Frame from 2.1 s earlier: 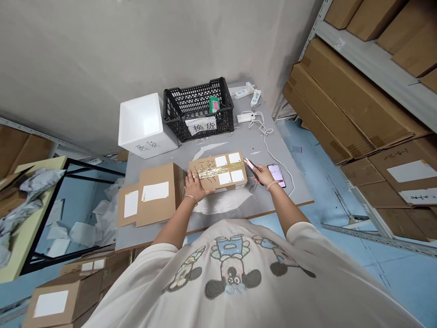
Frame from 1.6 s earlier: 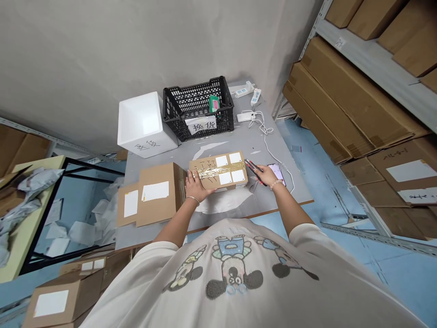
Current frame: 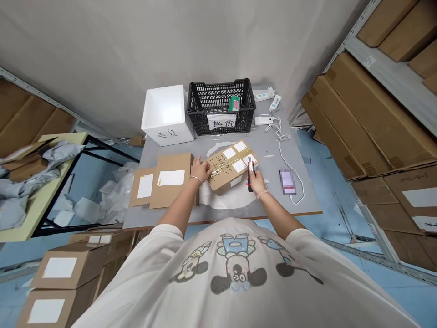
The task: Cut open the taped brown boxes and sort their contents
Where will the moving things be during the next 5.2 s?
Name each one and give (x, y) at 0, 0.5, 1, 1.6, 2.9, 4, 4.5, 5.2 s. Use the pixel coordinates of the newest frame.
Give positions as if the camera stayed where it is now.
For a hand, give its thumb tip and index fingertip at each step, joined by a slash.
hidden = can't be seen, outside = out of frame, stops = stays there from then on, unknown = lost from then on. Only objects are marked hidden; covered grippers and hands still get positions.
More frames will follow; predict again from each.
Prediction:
taped brown cardboard box with handwriting: (229, 167) (228, 168) (229, 167) hidden (232, 167) hidden (232, 167) (230, 178)
red and black utility knife: (250, 175) (258, 172) (266, 169) (268, 184) (265, 189) (267, 185) (267, 187) (226, 160)
left hand: (212, 171)/(209, 168) (226, 187)/(225, 188) (229, 190)/(236, 167) unknown

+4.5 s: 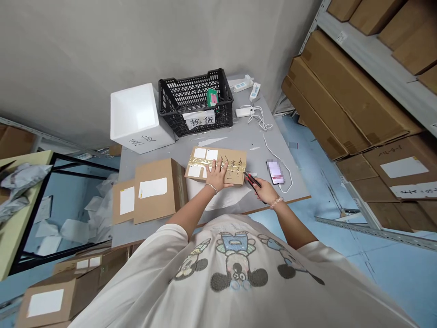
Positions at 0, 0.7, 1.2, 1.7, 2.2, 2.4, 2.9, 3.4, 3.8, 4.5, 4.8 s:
taped brown cardboard box with handwriting: (216, 167) (215, 179) (216, 179) (216, 179) (216, 178) (216, 177) (218, 177) (221, 176) (221, 175) (216, 173) (216, 173)
red and black utility knife: (253, 183) (209, 161) (204, 161) (204, 163) (208, 166) (215, 171) (237, 183) (260, 193) (261, 164) (253, 170) (253, 170)
left hand: (234, 184)/(227, 162) (212, 178)/(200, 165) unknown
right hand: (252, 186)/(250, 180) (212, 165)/(211, 160) (207, 163)/(206, 158) (210, 168)/(206, 157) (214, 172)/(211, 160) (220, 174)/(218, 166) (242, 190)/(237, 180) (264, 196)/(259, 187) (263, 170)/(263, 166) (226, 170)/(231, 161) (224, 174)/(229, 167)

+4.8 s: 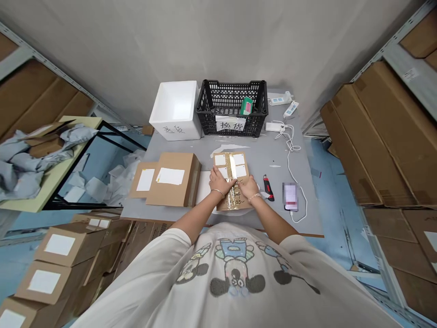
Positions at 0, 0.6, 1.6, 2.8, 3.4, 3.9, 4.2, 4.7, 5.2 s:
taped brown cardboard box with handwriting: (231, 180) (231, 181) (231, 186) (226, 180) (224, 181) (222, 183) (224, 183) (225, 181) (225, 185)
red and black utility knife: (268, 188) (268, 188) hidden (266, 183) (269, 197) (263, 203) (265, 207) (261, 214) (272, 189)
left hand: (234, 180)/(214, 166) (231, 181)/(218, 167) (216, 182)/(214, 179) (222, 166)/(229, 161) (245, 195)/(246, 184) (245, 199)/(244, 189) (244, 201)/(244, 192) (246, 198)/(244, 189) (246, 214)/(247, 211)
right hand: (239, 183)/(245, 178) (238, 182)/(247, 169) (247, 185)/(248, 182) (266, 192)/(270, 189) (268, 197)/(266, 199) (259, 201)/(259, 204) (261, 207)/(262, 211) (259, 212)/(257, 215) (272, 195)/(275, 191)

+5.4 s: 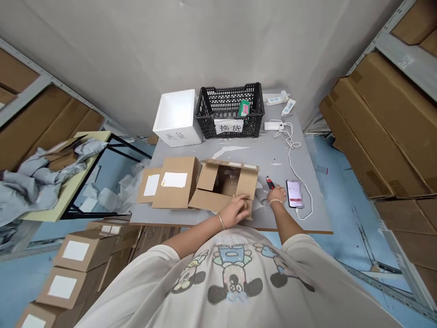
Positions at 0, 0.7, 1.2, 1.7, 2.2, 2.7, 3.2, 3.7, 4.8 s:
taped brown cardboard box with handwriting: (227, 186) (229, 173) (227, 175) (226, 175) (227, 171) (228, 177) (233, 168) (233, 178) (232, 176)
left hand: (245, 211)/(244, 207) (213, 183)/(204, 168) (197, 177)/(198, 176) (205, 163)/(208, 150) (204, 159)/(198, 162) (186, 167)/(194, 166) (208, 178)/(213, 176) (211, 184)/(207, 183) (207, 174)/(208, 173)

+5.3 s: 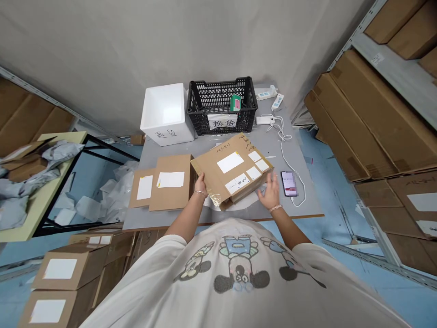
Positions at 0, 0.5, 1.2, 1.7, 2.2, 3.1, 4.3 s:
taped brown cardboard box with handwriting: (232, 170) (230, 168) (231, 170) (235, 171) (232, 165) (233, 170) (212, 158)
left hand: (205, 171)/(210, 172) (221, 193)/(219, 189) (209, 178)/(214, 179) unknown
right hand: (258, 190)/(268, 174) (240, 190)/(240, 175) (240, 186)/(243, 173) (245, 192)/(249, 178) (236, 182)/(242, 169) (248, 190)/(252, 178) (243, 165)/(238, 160)

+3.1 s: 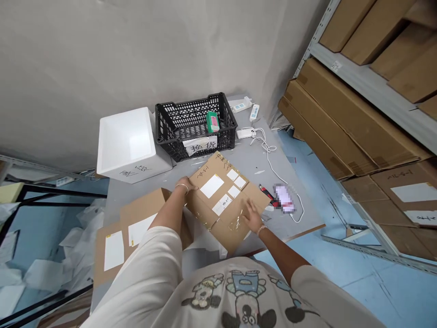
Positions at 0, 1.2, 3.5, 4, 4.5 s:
taped brown cardboard box with handwriting: (224, 199) (197, 212) (8, 312) (60, 298) (60, 298)
small brown box with white label: (112, 251) (112, 251) (112, 251) (114, 253) (99, 262)
left hand: (199, 182)/(191, 180) (159, 261)/(145, 247) (53, 276)/(52, 270) (106, 265)/(116, 258) unknown
right hand: (244, 216)/(246, 201) (236, 206)/(228, 195) (136, 268)/(139, 244) (142, 265)/(142, 242) (117, 277)/(128, 255)

